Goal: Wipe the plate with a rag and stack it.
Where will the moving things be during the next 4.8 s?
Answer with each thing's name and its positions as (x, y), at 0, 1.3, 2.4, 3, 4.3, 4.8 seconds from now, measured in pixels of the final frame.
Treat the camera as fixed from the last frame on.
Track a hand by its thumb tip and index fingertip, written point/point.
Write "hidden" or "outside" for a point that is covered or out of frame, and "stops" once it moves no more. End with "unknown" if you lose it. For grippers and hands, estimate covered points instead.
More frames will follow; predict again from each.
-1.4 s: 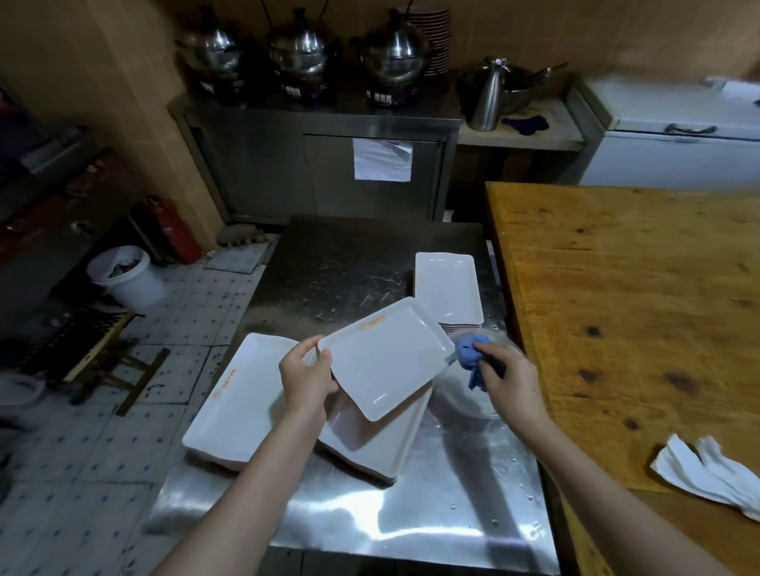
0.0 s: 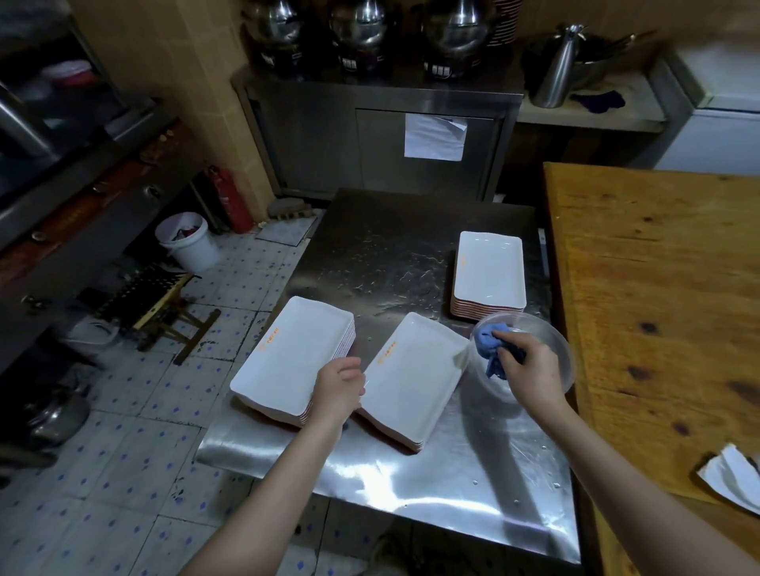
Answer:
blue rag: (493, 343) (558, 321) (557, 325) (545, 337) (528, 330) (517, 327)
small white rectangular plate: (489, 270) (495, 257) (460, 287) (449, 314) (441, 305) (457, 315)
left hand: (357, 376)/(360, 361) (461, 295)/(453, 291) (403, 277)/(414, 284) (410, 271)/(412, 291) (400, 268)/(411, 265) (418, 273)/(429, 271)
right hand: (504, 348)/(496, 329) (566, 329)/(562, 311) (568, 330)/(564, 314) (558, 340)/(554, 322) (537, 335)/(532, 317) (527, 332)/(521, 314)

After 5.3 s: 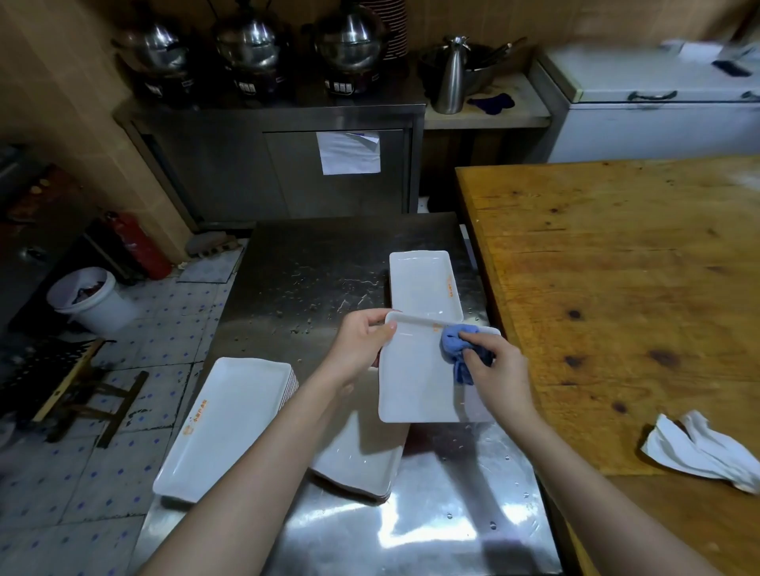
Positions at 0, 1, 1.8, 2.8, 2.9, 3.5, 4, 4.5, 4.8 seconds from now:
blue rag: (458, 347) (414, 326) (398, 340) (410, 378) (436, 375) (398, 387) (447, 374) (458, 340) (392, 339)
small white rectangular plate: (437, 369) (448, 367) (439, 366) (427, 359) (425, 361) (428, 367) (414, 359) (421, 371) (425, 373)
left hand: (390, 322)/(406, 315) (391, 323)/(406, 318) (377, 323)/(392, 317) (366, 326)/(383, 323) (362, 326)/(379, 321) (367, 331)/(383, 333) (348, 320)/(369, 316) (358, 324)/(378, 320) (362, 329)/(378, 325)
right hand: (469, 351)/(462, 333) (423, 337)/(413, 316) (410, 355)/(399, 335) (427, 399)/(408, 381) (452, 396)/(434, 379) (416, 406)/(396, 388) (459, 393)/(443, 374) (472, 350)/(459, 332) (404, 354)/(392, 334)

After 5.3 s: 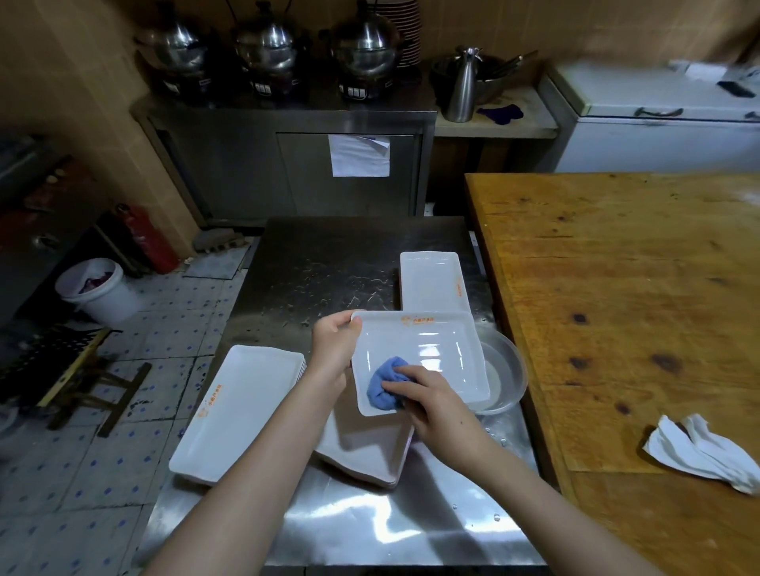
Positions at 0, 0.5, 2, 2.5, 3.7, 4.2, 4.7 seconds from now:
blue rag: (388, 382) (426, 370) (463, 329) (453, 326) (497, 337) (494, 334) (504, 337)
small white rectangular plate: (420, 360) (409, 361) (349, 295) (361, 292) (365, 288) stops
small white rectangular plate: (432, 283) (432, 283) (432, 283) (432, 283) (436, 280) (421, 282) (409, 291)
left hand: (357, 317)/(367, 313) (353, 315)/(361, 310) (319, 313)/(316, 304) (333, 316)/(329, 312) (410, 319)/(407, 314) (387, 317)/(398, 306) (362, 306)/(375, 296)
right hand: (403, 398)/(382, 384) (439, 386)/(426, 365) (472, 338)/(463, 320) (463, 336)/(453, 319) (505, 350)/(496, 332) (501, 346)/(494, 328) (512, 349)/(505, 330)

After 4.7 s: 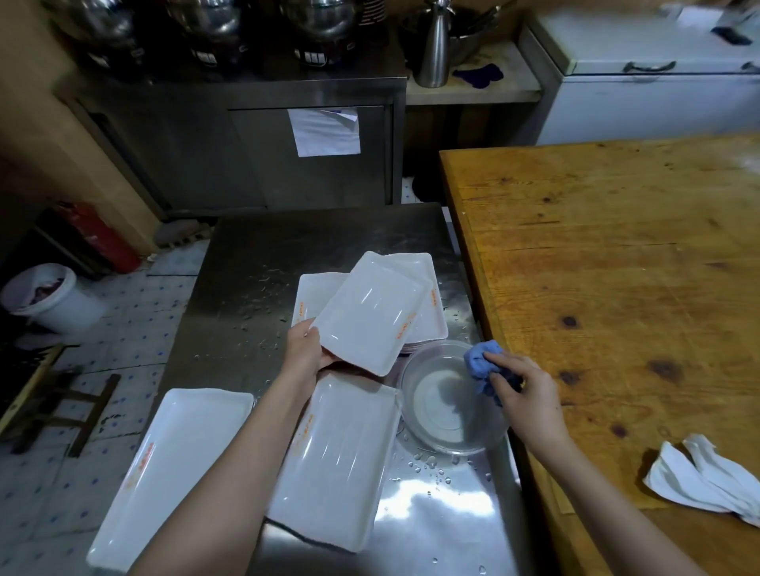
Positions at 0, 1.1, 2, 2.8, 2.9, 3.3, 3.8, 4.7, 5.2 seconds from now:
blue rag: (484, 363) (398, 368) (385, 362) (391, 378) (358, 398) (397, 398) (363, 423) (448, 371) (415, 380)
small white rectangular plate: (372, 314) (392, 409) (396, 413) (378, 405) (384, 401) (379, 400) (398, 393) (400, 408) (356, 389)
left hand: (318, 333)/(333, 319) (321, 350)/(342, 364) (315, 352)/(338, 360) (293, 352)/(318, 352) (297, 354)/(320, 353) (289, 354)/(312, 352) (304, 357)/(327, 351) (309, 369)/(336, 362) (276, 351)/(299, 348)
right hand: (494, 377)/(485, 355) (408, 380)/(395, 357) (397, 377)/(385, 352) (408, 396)/(392, 372) (375, 420)/(353, 397) (409, 420)/(396, 397) (378, 448)/(357, 427) (464, 387)/(447, 366) (439, 406)/(415, 386)

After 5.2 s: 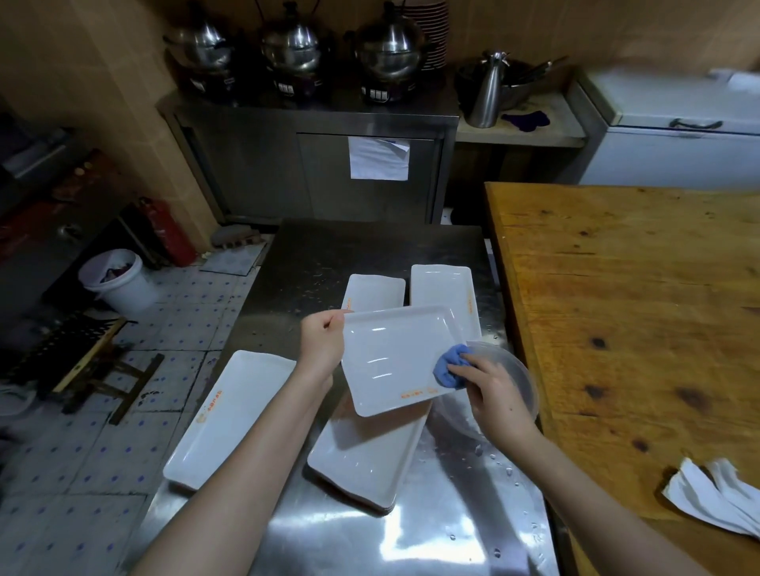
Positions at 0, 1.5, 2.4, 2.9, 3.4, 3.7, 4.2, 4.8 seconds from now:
blue rag: (451, 366) (374, 368) (369, 347) (412, 337) (461, 339) (468, 346) (460, 354) (481, 358)
small white rectangular plate: (404, 359) (408, 356) (404, 338) (375, 306) (355, 285) (361, 293) (374, 287) (374, 287)
left hand: (339, 319)/(359, 319) (346, 311)/(357, 312) (343, 309)/(357, 308) (320, 303)/(331, 300) (316, 316)/(326, 306) (327, 327)/(332, 317) (331, 343)/(338, 339) (385, 325)/(387, 321)
right hand: (470, 391)/(451, 371) (380, 383)/(370, 369) (374, 365)/(362, 352) (426, 353)/(411, 339) (471, 354)/(460, 336) (477, 361)/(471, 344) (469, 370)/(459, 351) (490, 375)/(481, 357)

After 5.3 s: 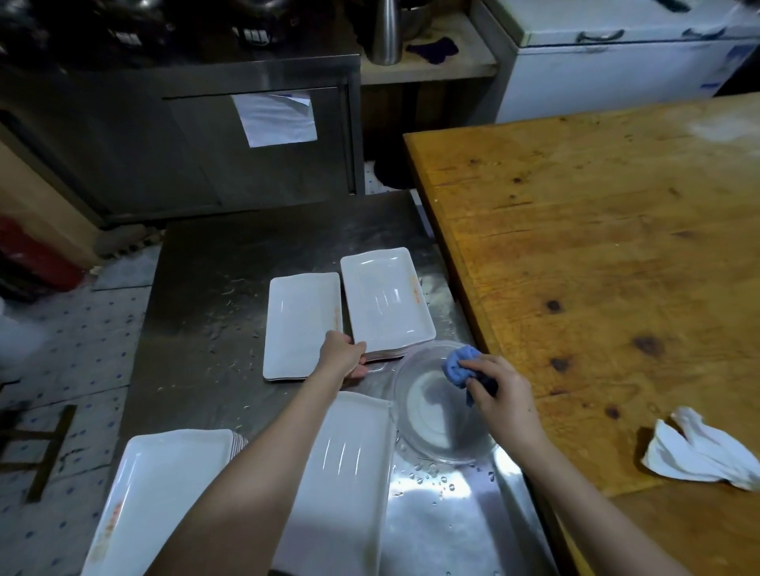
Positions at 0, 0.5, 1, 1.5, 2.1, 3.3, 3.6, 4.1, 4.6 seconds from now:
blue rag: (462, 366) (465, 370) (472, 381) (461, 379) (432, 385) (408, 360) (376, 359) (350, 372) (354, 360)
small white rectangular plate: (386, 299) (377, 306) (347, 337) (347, 398) (331, 427) (325, 456) (353, 452) (353, 453) (367, 442)
left hand: (363, 346)/(356, 348) (343, 356)/(341, 342) (295, 356)/(305, 345) (268, 350)/(286, 352) (266, 351)/(278, 344) (264, 352)/(282, 343) (272, 354)/(289, 345) (269, 358)/(286, 351) (274, 352)/(290, 345)
right hand: (472, 383)/(460, 364) (476, 388)/(462, 369) (482, 397)/(471, 376) (471, 394)/(458, 372) (442, 398)/(430, 378) (420, 374)/(406, 354) (384, 374)/(372, 351) (362, 388)/(343, 364) (364, 377)/(350, 349)

